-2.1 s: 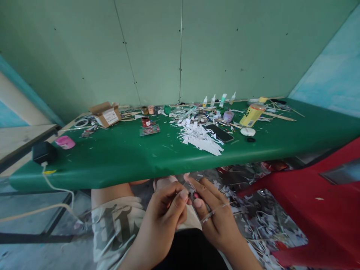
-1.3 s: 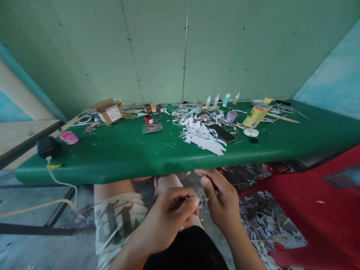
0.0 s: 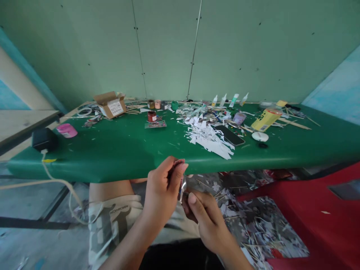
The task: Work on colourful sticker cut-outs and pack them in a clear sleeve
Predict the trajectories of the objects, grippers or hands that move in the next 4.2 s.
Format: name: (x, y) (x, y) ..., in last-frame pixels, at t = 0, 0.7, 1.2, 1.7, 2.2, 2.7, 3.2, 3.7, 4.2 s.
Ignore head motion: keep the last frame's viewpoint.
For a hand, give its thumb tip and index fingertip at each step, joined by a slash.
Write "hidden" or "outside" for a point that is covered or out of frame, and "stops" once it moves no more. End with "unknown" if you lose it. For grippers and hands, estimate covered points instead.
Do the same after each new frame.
colourful sticker cut-out with white backing: (182, 187) (189, 196) (191, 197) (187, 170) (193, 208) (197, 207) (201, 219) (196, 211) (192, 203)
small dark craft knife: hidden hidden hidden (227, 189) (217, 204) (204, 203) (211, 195) (217, 188) (224, 203)
left hand: (184, 163)/(180, 179) (195, 171)/(188, 190) (200, 177)/(193, 195) (184, 158)/(185, 168) (202, 214)/(201, 221) (200, 200)/(198, 221) (208, 217)/(205, 238) (210, 215)/(211, 244) (191, 194)/(180, 203)
right hand: (189, 193)/(191, 216) (195, 205)/(204, 226) (190, 218)/(206, 236) (213, 184)/(207, 187) (204, 199)/(209, 214) (208, 205)/(195, 199) (204, 213)/(204, 229) (211, 187)/(202, 191) (208, 197)/(214, 217)

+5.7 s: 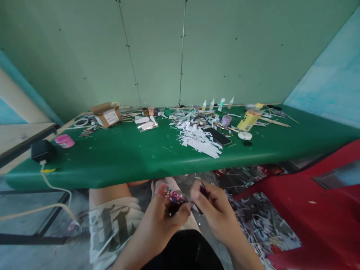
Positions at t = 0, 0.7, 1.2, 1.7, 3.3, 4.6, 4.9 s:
colourful sticker cut-out with white backing: (171, 197) (172, 201) (172, 204) (171, 202) (176, 201) (173, 193) (166, 183)
left hand: (189, 205)/(182, 209) (176, 188)/(176, 198) (175, 197)/(177, 196) (175, 203)/(174, 192) unknown
right hand: (192, 187)/(194, 203) (192, 186)/(188, 204) (181, 186)/(187, 206) (179, 189)/(186, 210) (181, 197)/(187, 216) (175, 212)/(182, 232) (195, 201)/(198, 223)

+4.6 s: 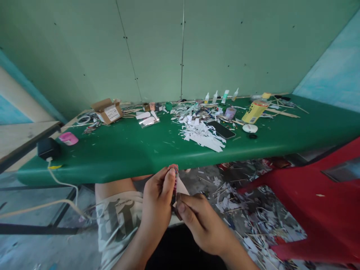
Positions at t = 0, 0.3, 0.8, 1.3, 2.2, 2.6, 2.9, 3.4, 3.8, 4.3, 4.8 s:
colourful sticker cut-out with white backing: (175, 186) (167, 177) (171, 169) (163, 155) (158, 150) (158, 149) (158, 148) (158, 149) stops
small dark craft knife: hidden hidden (188, 181) (180, 152) hidden hidden hidden hidden hidden hidden hidden
left hand: (174, 170)/(181, 176) (168, 161)/(171, 171) (170, 162)/(174, 169) (161, 150)/(168, 152) (157, 147)/(156, 154) (157, 145)/(155, 153) (157, 144)/(154, 152) (156, 146)/(154, 154) stops
right hand: (176, 205)/(184, 224) (197, 194)/(200, 216) (177, 178)/(179, 187) (172, 150)/(172, 156) (162, 154)/(157, 141) (161, 153)/(156, 142) (161, 151)/(155, 145) (162, 153)/(156, 150) (162, 152)/(157, 152) (160, 153)/(155, 153) (165, 150)/(162, 148)

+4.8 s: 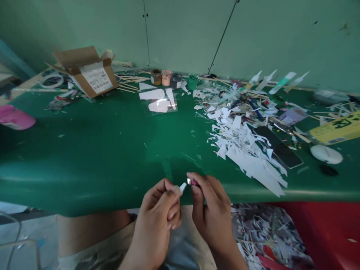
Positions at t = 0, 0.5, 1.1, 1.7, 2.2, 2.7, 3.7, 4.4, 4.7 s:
colourful sticker cut-out with white backing: (183, 187) (181, 187) (184, 186) (180, 182) (137, 108) (106, 78) hidden hidden hidden
small dark craft knife: hidden hidden hidden (215, 172) (189, 110) (181, 94) hidden hidden hidden
left hand: (181, 181)/(173, 197) (182, 183)/(171, 195) (187, 185)/(174, 196) (179, 178)/(173, 196) (143, 112)/(150, 119) (101, 70)/(114, 70) (138, 102)/(141, 102) (137, 95)/(141, 94) (135, 89)/(140, 88)
right hand: (194, 187)/(185, 178) (186, 197)/(174, 188) (189, 196)/(180, 184) (208, 171)/(197, 167) (173, 104)/(168, 105) (168, 93)/(169, 95) (149, 99)/(159, 87) (163, 88)/(172, 81) unknown

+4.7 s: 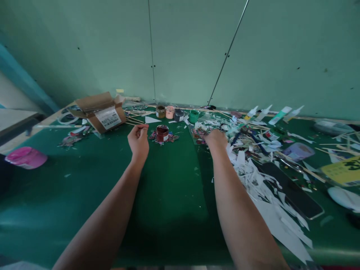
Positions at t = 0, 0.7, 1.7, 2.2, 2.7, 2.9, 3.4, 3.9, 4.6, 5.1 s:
clear plastic sleeve with stickers: (200, 136) (200, 136) (200, 136) (200, 136) (200, 136) (194, 142) (179, 148) (180, 164) (184, 165) (183, 164)
small red paint jar: (162, 133) (162, 133) (173, 124) (172, 125) (164, 132) stops
small dark craft knife: hidden hidden hidden hidden (200, 117) (200, 122) (200, 138) (194, 140) (187, 146) hidden
small pile of colourful sticker cut-outs: (165, 139) (167, 139) (165, 144) (163, 145) (156, 141) stops
left hand: (145, 129)/(149, 128) (156, 139)/(155, 135) (162, 141)/(159, 134) (159, 141)/(160, 138) (148, 134)/(153, 128) (161, 139)/(168, 137) (166, 132)/(167, 138) (177, 140)/(178, 143) (178, 150)/(178, 146) (176, 149)/(176, 150)

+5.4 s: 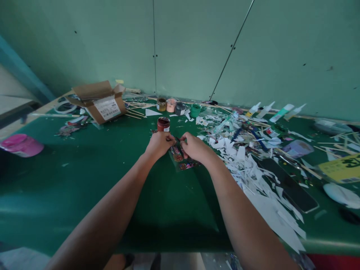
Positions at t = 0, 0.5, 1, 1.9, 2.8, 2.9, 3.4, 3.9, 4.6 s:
clear plastic sleeve with stickers: (182, 156) (181, 156) (181, 157) (181, 157) (176, 156) (177, 158) (179, 166) (180, 164) (176, 163)
left hand: (174, 142)/(174, 143) (171, 142)/(174, 143) (174, 141)/(174, 142) (175, 141)/(175, 142) (175, 142)/(177, 141) (176, 142)/(178, 146) (178, 146)/(179, 148) (180, 145)/(180, 148) (181, 143)/(179, 146)
right hand: (181, 142)/(180, 142) (181, 144)/(180, 141) (181, 145)/(182, 150) (183, 146)/(185, 153) (184, 155)/(185, 160) (184, 157)/(186, 161) (187, 155)/(186, 158) (185, 156)/(183, 155) (185, 156)/(185, 159)

